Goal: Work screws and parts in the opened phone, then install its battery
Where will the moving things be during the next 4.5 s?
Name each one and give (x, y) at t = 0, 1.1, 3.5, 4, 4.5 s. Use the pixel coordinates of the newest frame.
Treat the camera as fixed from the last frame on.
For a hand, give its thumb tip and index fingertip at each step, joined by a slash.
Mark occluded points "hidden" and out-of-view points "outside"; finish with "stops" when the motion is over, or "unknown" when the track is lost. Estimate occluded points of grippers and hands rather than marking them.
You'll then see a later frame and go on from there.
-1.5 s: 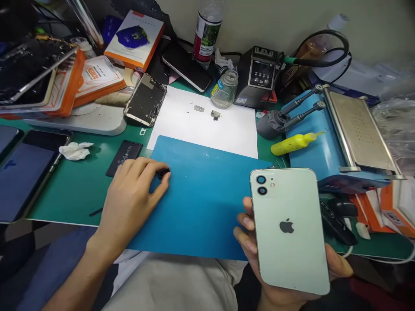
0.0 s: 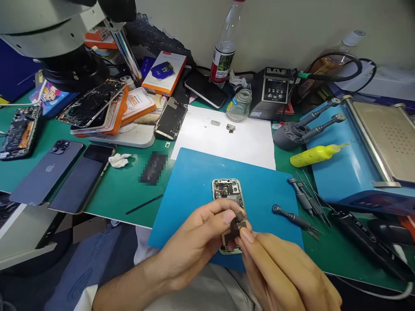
opened mint green iPhone: (228, 207) (228, 207) (234, 201) (233, 201) (235, 211)
small rear camera module: (237, 225) (234, 189) (234, 187) stops
left hand: (240, 206)/(244, 217) (195, 192)/(206, 194) (226, 198)/(237, 189) (217, 198)/(235, 188) (230, 202)/(238, 188)
right hand: (245, 244)/(243, 234) (244, 195)/(237, 190) unknown

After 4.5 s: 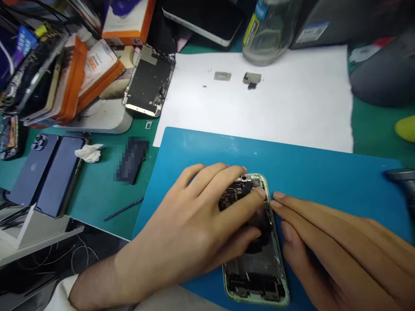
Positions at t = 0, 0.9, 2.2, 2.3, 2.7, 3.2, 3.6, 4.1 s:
opened mint green iPhone: (254, 242) (245, 262) (242, 247) (239, 244) (230, 236) (224, 238) (219, 233) (217, 234)
left hand: (246, 218)/(263, 191) (214, 239)/(225, 208) (217, 208)/(210, 200) (217, 207)/(208, 199) (214, 204)/(210, 196) (215, 204)/(205, 199) (213, 203)/(203, 200) (212, 202)/(203, 200)
right hand: (285, 225)/(274, 203) (279, 277)/(275, 219) (235, 254)/(218, 249) (232, 248)/(217, 243) (232, 244)/(214, 239) (242, 244)/(221, 244) (223, 243)/(211, 236) (229, 241)/(211, 238)

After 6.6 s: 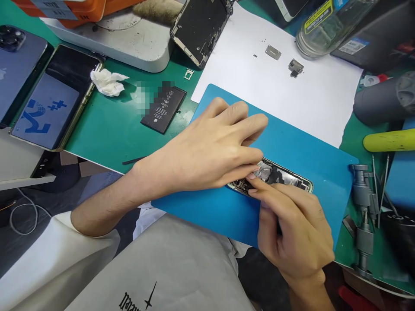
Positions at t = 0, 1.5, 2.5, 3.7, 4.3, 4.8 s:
opened mint green iPhone: (270, 179) (270, 178) (274, 181) (293, 199) (291, 199) (293, 209)
left hand: (258, 162)/(238, 161) (240, 146)/(240, 164) (240, 150)/(244, 164) (252, 179)/(266, 168) (263, 182)/(274, 170) (217, 198)/(236, 185)
right hand: (266, 196)/(256, 187) (264, 200)/(254, 190) (256, 203)/(245, 192) (290, 227)/(337, 184) (296, 226)/(333, 192) (294, 232)/(340, 198)

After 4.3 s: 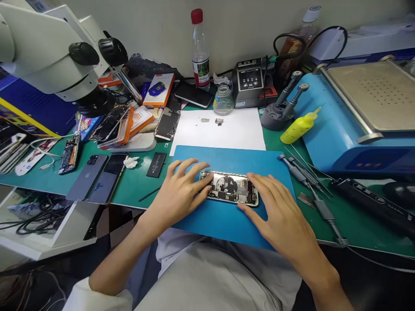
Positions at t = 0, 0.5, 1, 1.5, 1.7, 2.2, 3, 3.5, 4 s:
opened mint green iPhone: (229, 188) (222, 192) (193, 200) (194, 198) (193, 197) (193, 196) (195, 191) (194, 191) (194, 196)
left hand: (207, 183)/(214, 175) (182, 198)/(193, 189) (191, 198)/(195, 182) (198, 194)/(198, 179) (195, 191)/(196, 177) (197, 191)/(197, 178) (199, 195)/(200, 180) (197, 195)/(199, 179) (188, 210)/(193, 208)
right hand: (242, 206)/(249, 176) (235, 207)/(246, 177) (207, 228)/(214, 199) (219, 193)/(207, 188) (219, 194)/(204, 183) (220, 193)/(208, 182) (218, 193)/(210, 176) (217, 193)/(209, 175) (217, 195)/(207, 182)

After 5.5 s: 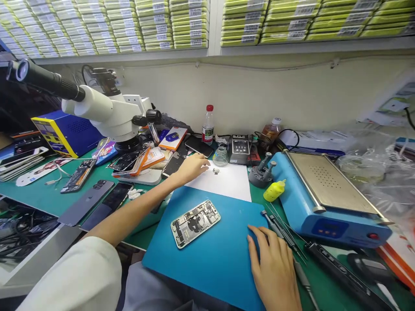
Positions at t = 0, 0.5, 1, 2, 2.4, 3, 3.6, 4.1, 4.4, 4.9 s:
opened mint green iPhone: (195, 224) (195, 224) (195, 224) (195, 224) (195, 224) (195, 224) (195, 224) (195, 224) (195, 224) (194, 215)
metal cover bracket with black tab: (216, 171) (216, 171) (217, 177) hidden hidden (226, 247) (223, 258) (211, 226) (217, 259) (238, 242)
right hand: (248, 238)/(249, 226) (249, 239)/(251, 227) (248, 239)/(252, 228) (244, 240)/(250, 229) (244, 240)/(250, 230) (223, 184)/(229, 177) (216, 177)/(221, 169) (241, 241)/(243, 235) (224, 244)/(222, 240) (232, 241)/(241, 237)

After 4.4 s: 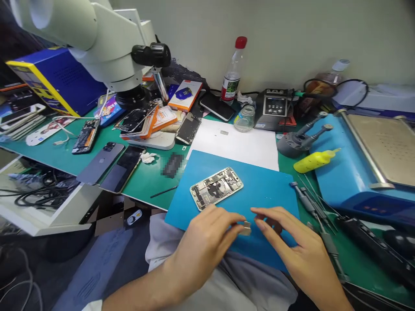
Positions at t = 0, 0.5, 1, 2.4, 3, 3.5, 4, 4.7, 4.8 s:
opened mint green iPhone: (217, 188) (218, 184) (216, 196) (224, 202) (219, 198) stops
metal cover bracket with black tab: (246, 228) (262, 211) (243, 222) (234, 202) (234, 203) (236, 202) (236, 202) (233, 200) (233, 199)
gray precision screwdriver: (329, 244) (329, 244) (329, 244) (342, 246) (312, 215) stops
left hand: (241, 218)/(242, 218) (222, 204)/(218, 178) (233, 223)/(235, 214) (224, 201)/(222, 200) (229, 203)/(231, 204) (229, 205)/(230, 200) (233, 205)/(230, 205) (233, 206)/(229, 200) (233, 206)/(229, 201)
right hand: (258, 217)/(252, 211) (265, 213)/(272, 209) (243, 222)/(241, 226) (342, 238)/(339, 233) (310, 211)/(321, 194) (314, 211)/(329, 195) (314, 209)/(330, 193) (314, 207)/(326, 191) (316, 207)/(327, 191)

